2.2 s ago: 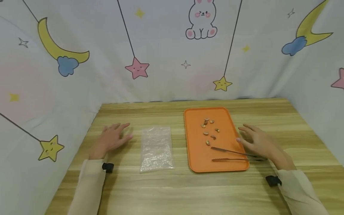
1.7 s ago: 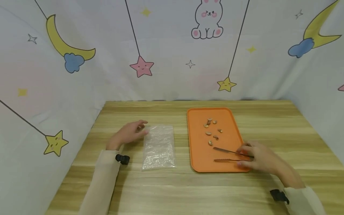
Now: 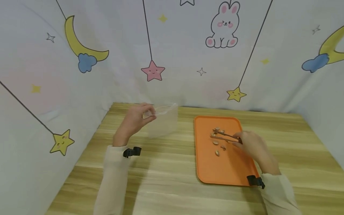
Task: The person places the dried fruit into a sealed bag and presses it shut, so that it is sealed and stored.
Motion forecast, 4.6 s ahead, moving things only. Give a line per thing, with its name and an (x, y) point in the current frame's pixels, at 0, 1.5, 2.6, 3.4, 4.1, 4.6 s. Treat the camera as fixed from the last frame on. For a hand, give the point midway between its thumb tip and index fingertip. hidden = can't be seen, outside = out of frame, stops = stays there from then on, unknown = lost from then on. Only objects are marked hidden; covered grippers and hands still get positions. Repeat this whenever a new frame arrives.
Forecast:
clear zip bag: (162, 120) (177, 123) (175, 121) (177, 127) (180, 128) (183, 127)
metal tongs: (230, 138) (224, 135) (217, 136) (211, 117) (209, 123) (223, 117)
tan dried nut: (213, 134) (213, 134) (200, 132) (187, 111) (182, 126) hidden
left hand: (153, 116) (164, 128) (164, 124) (166, 125) (170, 130) (170, 130)
right hand: (228, 141) (223, 138) (215, 139) (212, 122) (209, 128) (223, 121)

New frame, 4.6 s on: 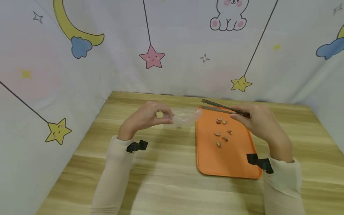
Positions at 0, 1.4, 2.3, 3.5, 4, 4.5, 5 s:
metal tongs: (227, 109) (237, 114) (214, 114) (221, 112) (235, 109) (237, 117) (236, 119)
dark brown dried nut: (218, 122) (218, 112) (189, 113) (179, 120) hidden hidden hidden
right hand: (226, 114) (236, 116) (217, 117) (222, 115) (233, 112) (237, 119) (237, 121)

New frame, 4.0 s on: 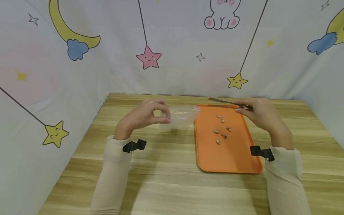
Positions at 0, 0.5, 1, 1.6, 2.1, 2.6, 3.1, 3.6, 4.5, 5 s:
metal tongs: (232, 105) (235, 114) (234, 116) (236, 104) (225, 105) (207, 113) (215, 109) (234, 106) (238, 121) (239, 112)
pale dried nut: (219, 116) (219, 116) (218, 115) (215, 102) (198, 103) (183, 117) hidden hidden hidden hidden
round tan dried nut: (223, 121) (223, 121) (223, 121) (223, 121) (223, 121) (223, 121) (223, 121) (223, 121) (223, 122) (221, 110)
right hand: (230, 108) (234, 116) (234, 117) (236, 107) (226, 108) (211, 115) (218, 112) (234, 109) (240, 124) (240, 113)

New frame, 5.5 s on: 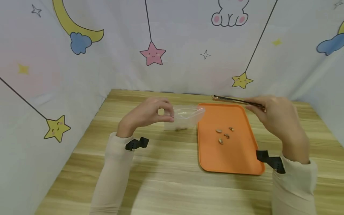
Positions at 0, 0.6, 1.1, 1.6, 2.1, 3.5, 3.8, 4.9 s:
metal tongs: (239, 102) (209, 108) (210, 107) (222, 105) (230, 112) (238, 119) (241, 106) (220, 103)
round tan dried nut: (214, 97) (185, 107) (182, 113) hidden hidden hidden hidden hidden
oblong pale dried nut: (219, 131) (219, 131) (219, 131) (219, 131) (219, 131) (216, 119) (214, 103) hidden
right hand: (240, 105) (213, 109) (214, 109) (224, 108) (232, 115) (238, 120) (242, 109) (224, 107)

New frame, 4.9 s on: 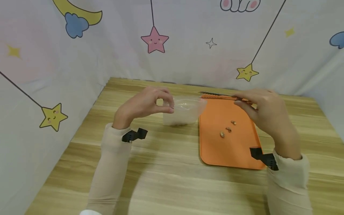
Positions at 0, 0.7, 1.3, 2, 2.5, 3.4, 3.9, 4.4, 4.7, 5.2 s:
metal tongs: (226, 97) (254, 113) (253, 122) (249, 95) (220, 95) (244, 97) (250, 118) (248, 127) (247, 117) (245, 97)
small brown dried nut: (234, 122) (234, 122) (235, 121) (227, 88) (194, 92) hidden hidden hidden hidden hidden
reddish brown dried nut: (228, 130) (228, 130) (228, 130) (228, 130) (228, 130) (228, 130) (228, 130) (230, 129) (226, 119) (218, 94)
right hand: (230, 101) (255, 118) (257, 125) (249, 99) (224, 100) (244, 102) (251, 122) (252, 130) (249, 121) (247, 101)

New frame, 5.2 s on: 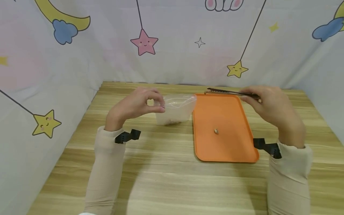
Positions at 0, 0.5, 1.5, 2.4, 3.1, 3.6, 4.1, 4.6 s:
metal tongs: (233, 93) (207, 98) (239, 112) (232, 128) (230, 107) (203, 98) (197, 103) (206, 99)
reddish brown dried nut: (206, 92) (180, 99) hidden hidden hidden hidden hidden hidden
oval tan dried nut: (216, 131) (216, 131) (216, 131) (217, 132) (206, 107) (181, 96) (174, 103) hidden
right hand: (235, 98) (211, 100) (239, 115) (236, 129) (231, 109) (208, 101) (201, 105) (210, 102)

